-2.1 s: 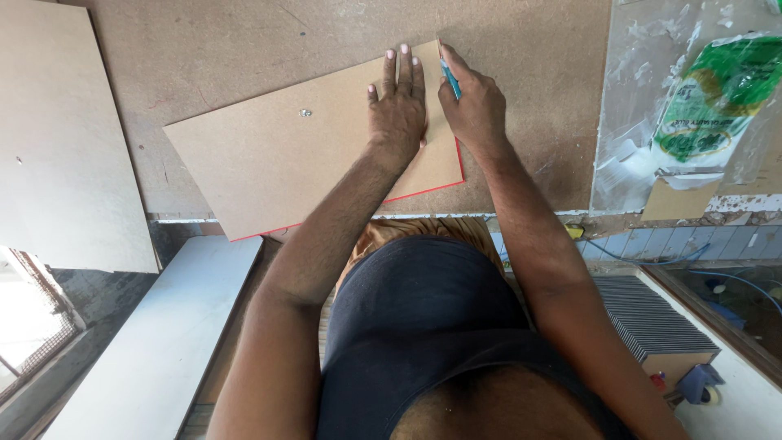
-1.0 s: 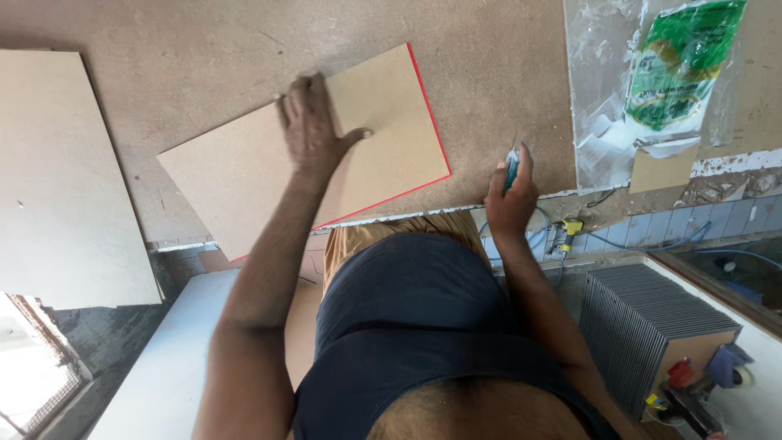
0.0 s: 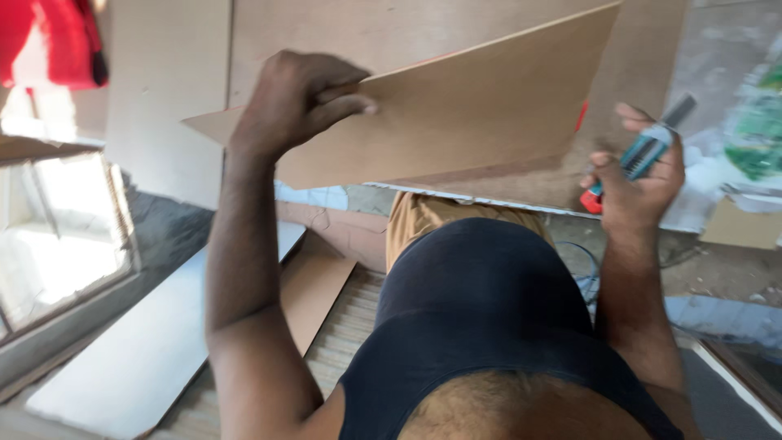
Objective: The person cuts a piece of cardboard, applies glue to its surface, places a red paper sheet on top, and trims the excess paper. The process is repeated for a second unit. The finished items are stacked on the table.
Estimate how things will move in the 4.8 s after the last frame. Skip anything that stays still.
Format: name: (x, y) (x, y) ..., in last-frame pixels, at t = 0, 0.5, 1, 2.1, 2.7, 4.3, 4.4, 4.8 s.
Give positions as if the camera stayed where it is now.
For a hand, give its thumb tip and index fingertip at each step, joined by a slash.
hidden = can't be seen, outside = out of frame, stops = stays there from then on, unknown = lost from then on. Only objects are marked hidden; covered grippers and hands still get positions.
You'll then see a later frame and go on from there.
cardboard panel with red paper face: (422, 120) (362, 109) (367, 127) (361, 77) (370, 88) hidden (394, 90) (385, 94)
teal and red utility knife: (638, 156) (774, 79) (751, 24) (440, 13) outside (532, 155) (536, 162) (529, 121)
thin red paper strip: hidden hidden (609, 13) (693, 62) stops
left hand: (373, 114)/(361, 79) (276, 159)/(263, 144) (274, 170)/(258, 152) (397, 62)/(342, 3) (379, 68)/(358, 12) unknown
right hand: (598, 157)/(628, 138) (680, 64)/(742, 41) outside (434, 13)/outside outside (524, 154)/(513, 129) (526, 162)/(518, 137) (511, 135)/(523, 118)

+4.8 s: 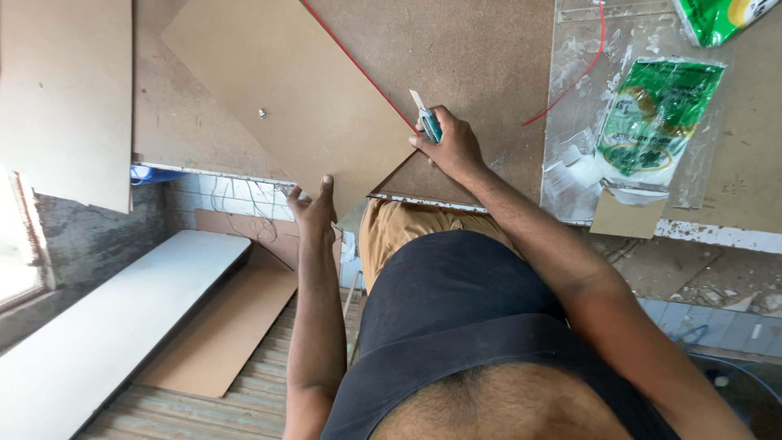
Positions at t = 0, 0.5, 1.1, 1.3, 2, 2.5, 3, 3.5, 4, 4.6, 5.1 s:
cardboard panel with red paper face: (291, 95) (256, 76) outside outside (289, 78) (302, 103) (308, 105) (298, 100) (311, 111) (306, 110) (423, 38)
teal and red utility knife: (430, 126) (536, 161) (580, 239) (548, 193) (466, 133) (432, 63) (431, 60) (457, 34) (438, 31) stops
long thin red paper strip: (360, 70) (405, 97) hidden hidden hidden hidden hidden hidden hidden hidden hidden
left hand: (327, 176)/(300, 180) (289, 203)/(281, 184) (249, 70)/(250, 44) (280, 86)/(278, 64) (340, 150)/(343, 162) (386, 130)/(403, 60) (390, 132)/(407, 61) (389, 127)/(402, 54) (319, 88)/(319, 18) (289, 50)/(286, 28) outside
right hand: (414, 139)/(425, 123) (496, 159)/(507, 144) (554, 245)/(565, 263) (525, 204)/(535, 220) (458, 160)/(470, 153) (427, 87)/(444, 67) (426, 84)/(440, 60) (470, 71)/(501, 55) (502, 248)/(509, 243) (442, 144)/(501, 109) outside

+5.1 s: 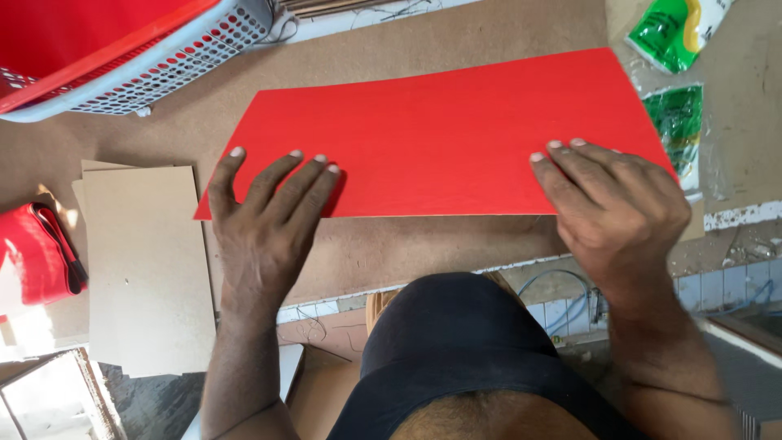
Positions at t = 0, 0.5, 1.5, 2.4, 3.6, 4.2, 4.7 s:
cardboard panel with red paper face: (437, 141) outside outside outside outside outside hidden
plain cardboard panel: (147, 269) (147, 269) (147, 269) (191, 245) (470, 184) (462, 188) (469, 213)
small cardboard glue spreader: (694, 220) (694, 220) (694, 220) (694, 220) (697, 184) (652, 192) (478, 244)
thin red paper strip: (585, 137) (585, 137) (585, 137) (546, 257) hidden hidden hidden
left hand: (325, 181)/(333, 165) (304, 14)/outside (308, 132)/(253, 110) (286, 293)/(229, 278) (436, 261)/(421, 222) (384, 218)/(363, 183) (366, 234)/(366, 196)
right hand: (547, 158)/(542, 159) outside (457, 157)/(485, 123) (525, 293)/(563, 276) (685, 206)/(694, 190) (647, 212)/(646, 196) (487, 262)/(487, 247)

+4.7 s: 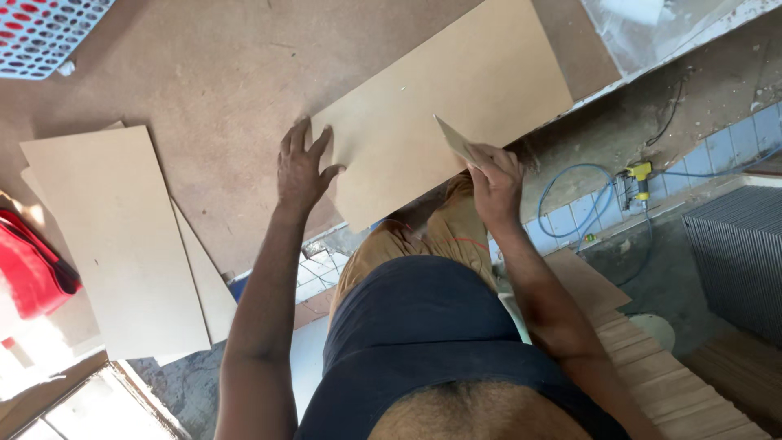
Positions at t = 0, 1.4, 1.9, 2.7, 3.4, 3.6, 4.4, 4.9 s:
plain cardboard panel: (442, 110) (378, 149) (354, 104) (355, 105) (384, 107) (408, 119) (432, 92) (403, 129)
small cardboard glue spreader: (458, 141) (421, 202) (440, 154) (394, 184) (503, 158) (544, 128) (505, 121) (356, 215)
left hand: (342, 170)/(328, 125) (342, 186)/(325, 182) (335, 161)/(317, 131) (339, 161)/(316, 115) (370, 189)/(359, 161) (320, 173)/(296, 152) (322, 182)/(286, 124) (322, 185)/(282, 125)
right hand: (475, 163)/(472, 145) (443, 206)/(442, 194) (454, 172)/(452, 157) (410, 182)/(406, 175) (516, 167)/(515, 159) (551, 140)/(549, 132) (511, 152)/(509, 134) (380, 222)/(377, 210)

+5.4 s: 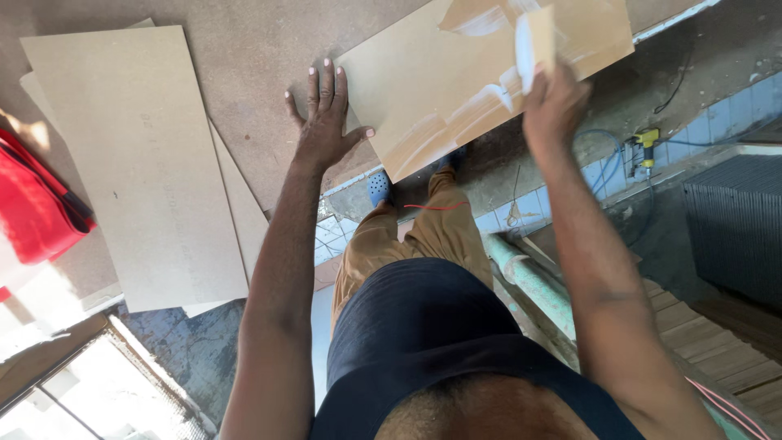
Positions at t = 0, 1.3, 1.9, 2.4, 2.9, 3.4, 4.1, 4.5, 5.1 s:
plain cardboard panel: (483, 67) (487, 70) (388, 60) (406, 48) (413, 51) (421, 37) (457, 46) (462, 44) (429, 64)
small cardboard glue spreader: (536, 46) (456, 168) (526, 124) (452, 188) (427, 165) (481, 151) (548, 52) (528, 64) (582, 32)
left hand: (376, 138)/(340, 71) (361, 110)/(348, 71) (408, 161)/(393, 173) (398, 128)/(374, 81) (392, 116)/(377, 80) (398, 118)/(392, 88) (410, 156)/(362, 130) (410, 154)/(362, 130) (390, 140)/(331, 128)
right hand: (539, 80)/(541, 74) (460, 182)/(456, 173) (537, 139)/(534, 131) (472, 190)/(465, 178) (455, 162)/(449, 154) (508, 161)/(502, 159) (565, 84)/(566, 75) (551, 88)/(547, 79) (624, 30)/(617, 24)

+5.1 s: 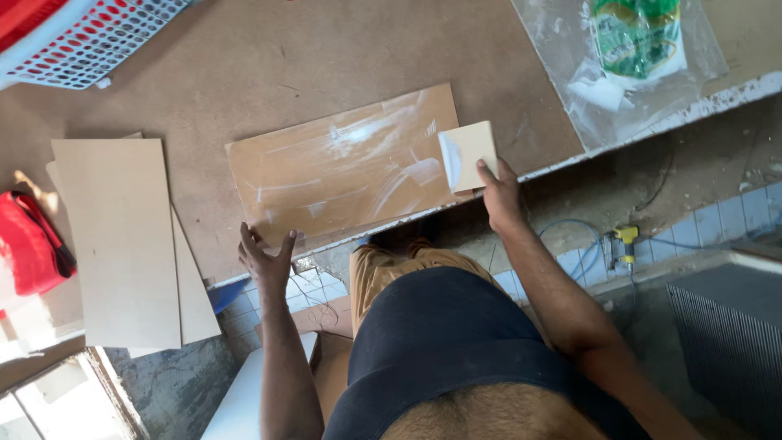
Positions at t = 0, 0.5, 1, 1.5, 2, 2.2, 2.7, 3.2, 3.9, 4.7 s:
small cardboard glue spreader: (468, 156) (514, 140) stops
red paper sheet: hidden hidden hidden hidden (208, 22) (255, 60) (317, 240) (402, 311) (376, 261) (363, 211)
left hand: (297, 232)/(244, 220) (145, 39)/(82, 8) outside outside (298, 140)/(299, 107) (287, 163)/(274, 140) (324, 258)/(307, 233) (281, 296)/(272, 290) (258, 251)/(260, 250) (248, 180)/(249, 182)
right hand: (487, 162)/(487, 155) (497, 194)/(497, 190) (484, 247)/(493, 244) (451, 213)/(462, 205) (299, 15)/outside (328, 60)/(372, 21) (411, 263)/(417, 259) (519, 230)/(519, 229) (487, 210)/(490, 209) (480, 158)/(485, 160)

